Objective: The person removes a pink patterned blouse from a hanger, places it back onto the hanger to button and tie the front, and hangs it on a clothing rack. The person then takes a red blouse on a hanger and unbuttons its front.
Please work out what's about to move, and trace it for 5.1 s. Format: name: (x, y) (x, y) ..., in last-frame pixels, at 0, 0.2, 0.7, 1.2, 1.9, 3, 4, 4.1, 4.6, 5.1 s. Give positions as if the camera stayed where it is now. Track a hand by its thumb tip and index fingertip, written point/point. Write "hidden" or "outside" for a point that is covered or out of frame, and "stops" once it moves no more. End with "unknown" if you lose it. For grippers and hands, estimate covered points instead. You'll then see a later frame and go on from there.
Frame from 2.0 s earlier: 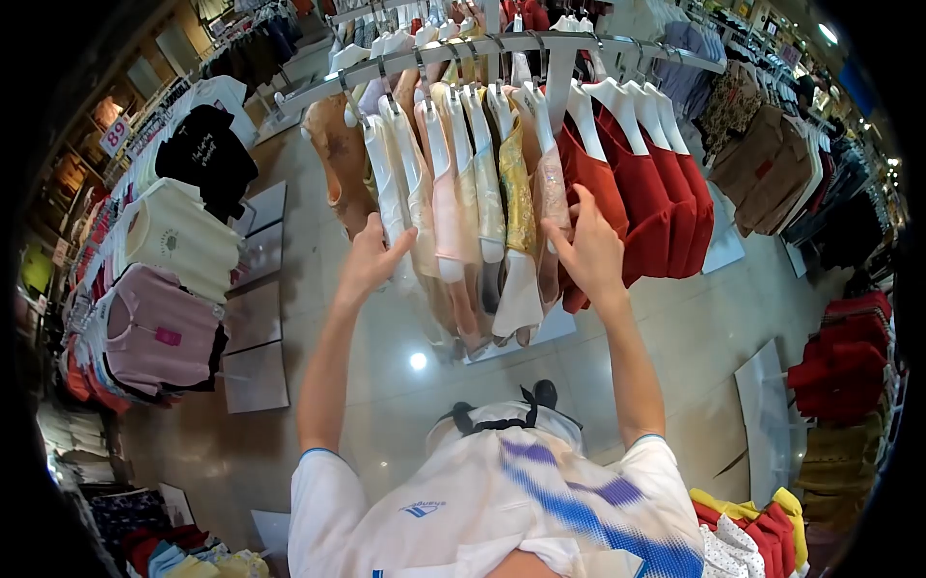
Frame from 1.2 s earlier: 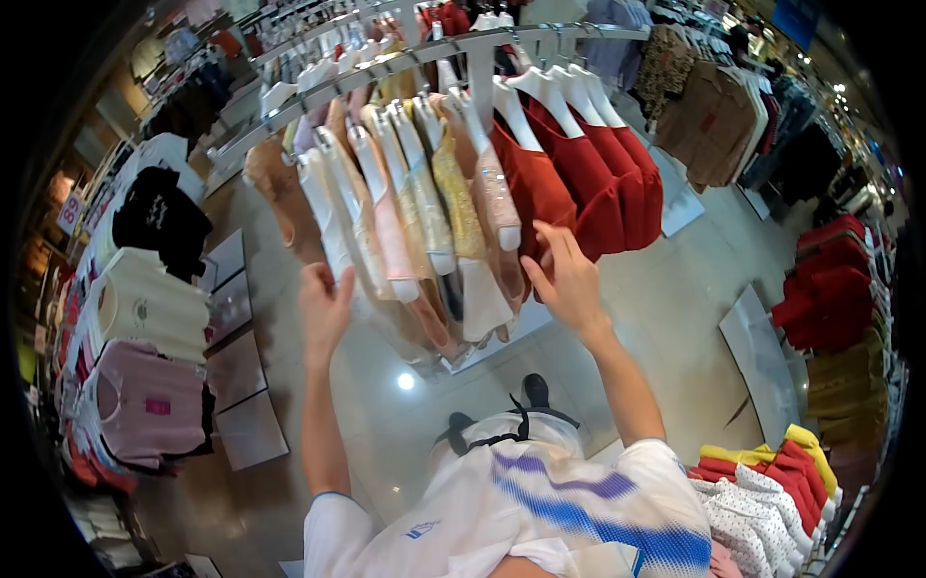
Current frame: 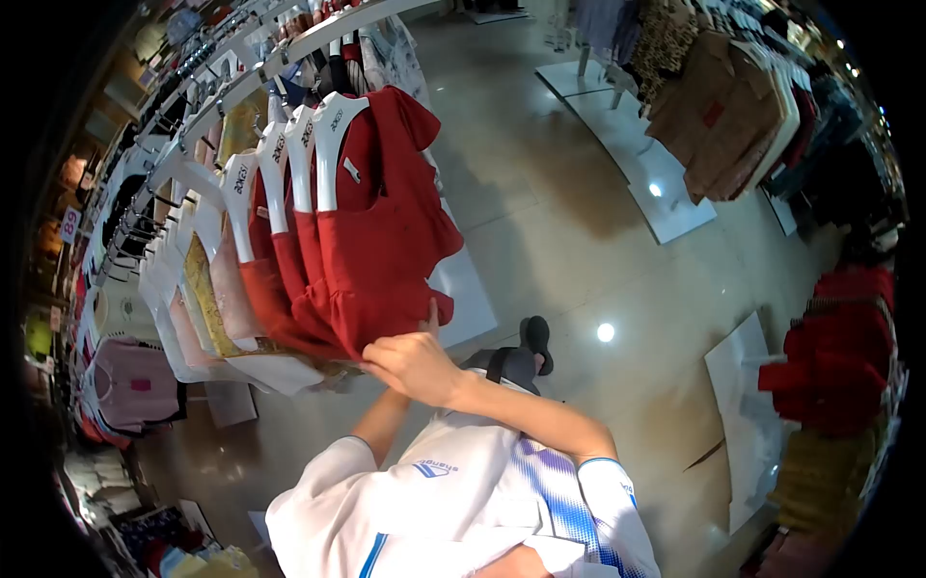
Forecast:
red buttoned blouse on white hanger: (383, 238) (392, 230) (391, 227) (397, 202) (441, 148) (576, 120) (642, 37) (641, 40) (645, 59) (637, 70)
left hand: (450, 318)/(423, 303) (434, 310)/(406, 306) (436, 320)/(414, 330) (448, 310)/(443, 316) (500, 253)/(488, 269) (593, 297)/(585, 295) (622, 79)/(618, 79) (622, 81)/(617, 78) (628, 96)/(627, 98) (620, 119)/(613, 116)
right hand: (368, 370)/(374, 358) (416, 307)/(410, 298) (369, 101)/(345, 76) (359, 98)/(342, 94) (395, 40)/(382, 35) outside (569, 24)/(556, 15) (567, 26)/(553, 18) (560, 37)/(544, 29) unknown

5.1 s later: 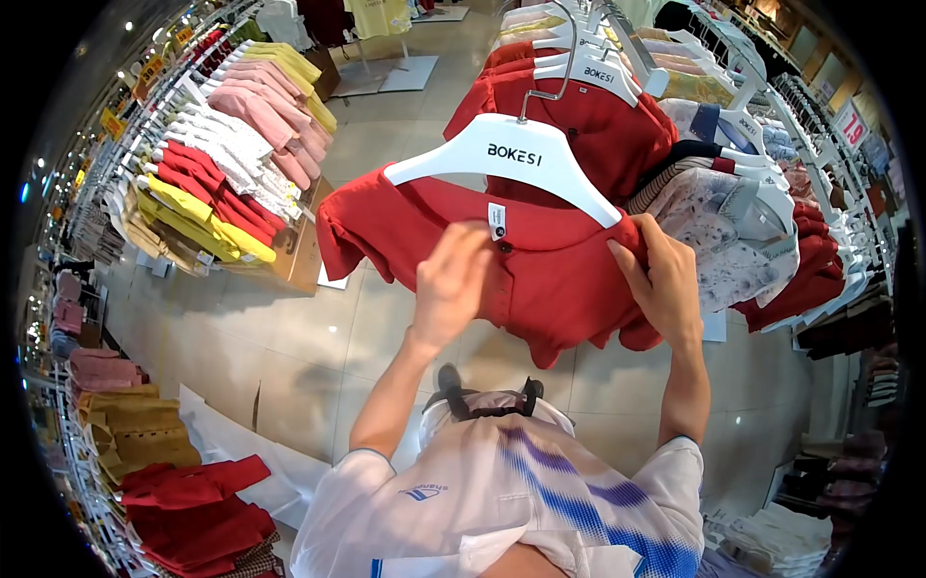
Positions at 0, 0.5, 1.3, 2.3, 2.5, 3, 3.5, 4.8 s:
red buttoned blouse on white hanger: (516, 275) (512, 269) (513, 254) (499, 247) (502, 246) (500, 240) (501, 250) (508, 233)
left hand: (482, 247)/(485, 233) (499, 266)/(498, 259) (498, 257)/(479, 230) (478, 271)/(473, 268) (481, 274)/(475, 271) (492, 267)/(471, 267) (490, 251)/(490, 230) (423, 272)/(393, 250)

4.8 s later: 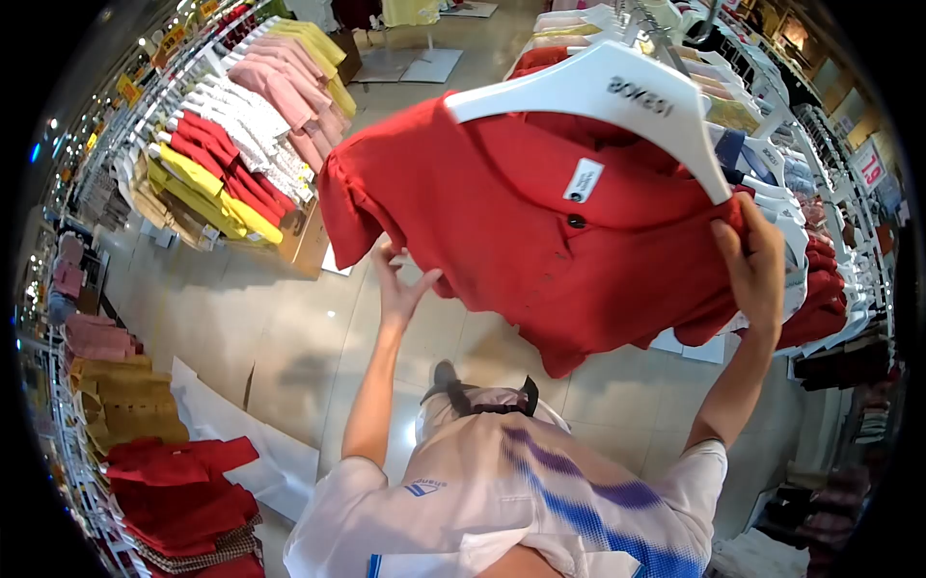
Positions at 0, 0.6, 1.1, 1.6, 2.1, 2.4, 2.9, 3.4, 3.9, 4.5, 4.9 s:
red buttoned blouse on white hanger: (538, 243) (596, 187) (593, 189) (588, 193) (558, 183) (552, 179) (507, 162) (528, 183) (539, 195) (529, 199) (525, 193)
left hand: (439, 270)/(410, 245) (454, 287)/(461, 276) (420, 264)/(432, 268) (409, 259)/(416, 263) (401, 247)/(392, 249) (534, 312)/(513, 282) (517, 293)/(516, 289) (515, 353)/(516, 341) (514, 335)/(514, 330) (507, 325)/(509, 323) (496, 313)/(501, 313)
right hand: (713, 222)/(721, 201) (796, 149)/(791, 132) (791, 132)/(791, 117) (790, 126)/(789, 112) (734, 110)/(742, 109) (641, 68)/(664, 90) (627, 29)/(647, 51) (641, 27)/(671, 46) (661, 33)/(695, 58) (656, 30)/(693, 60) (640, 38)/(674, 58)

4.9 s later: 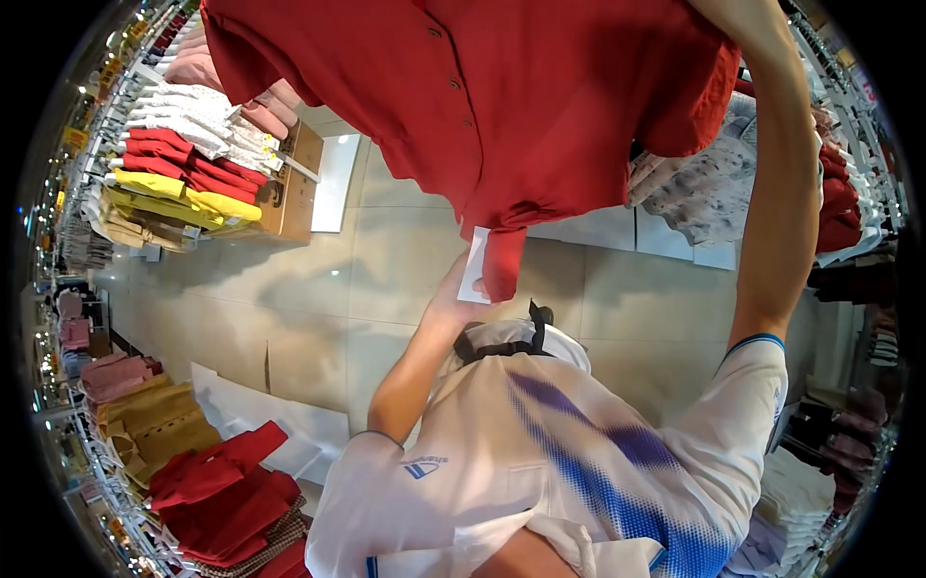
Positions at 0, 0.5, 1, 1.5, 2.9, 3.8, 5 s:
red buttoned blouse on white hanger: (480, 94) (445, 94) (435, 158) (406, 218) (470, 126) (461, 121) (583, 327)
left hand: (484, 242)/(489, 242) (477, 252)/(473, 239) (444, 150)/(434, 141) (361, 237)/(358, 214) (336, 60)/(306, 74) (314, 69)/(291, 82) (416, 320)/(409, 279)
right hand: outside (587, 3)/(625, 1) (460, 222)/(475, 180) (506, 123)/(494, 60) (628, 81)/(633, 76) (645, 108)/(635, 62) (702, 323)/(710, 286)

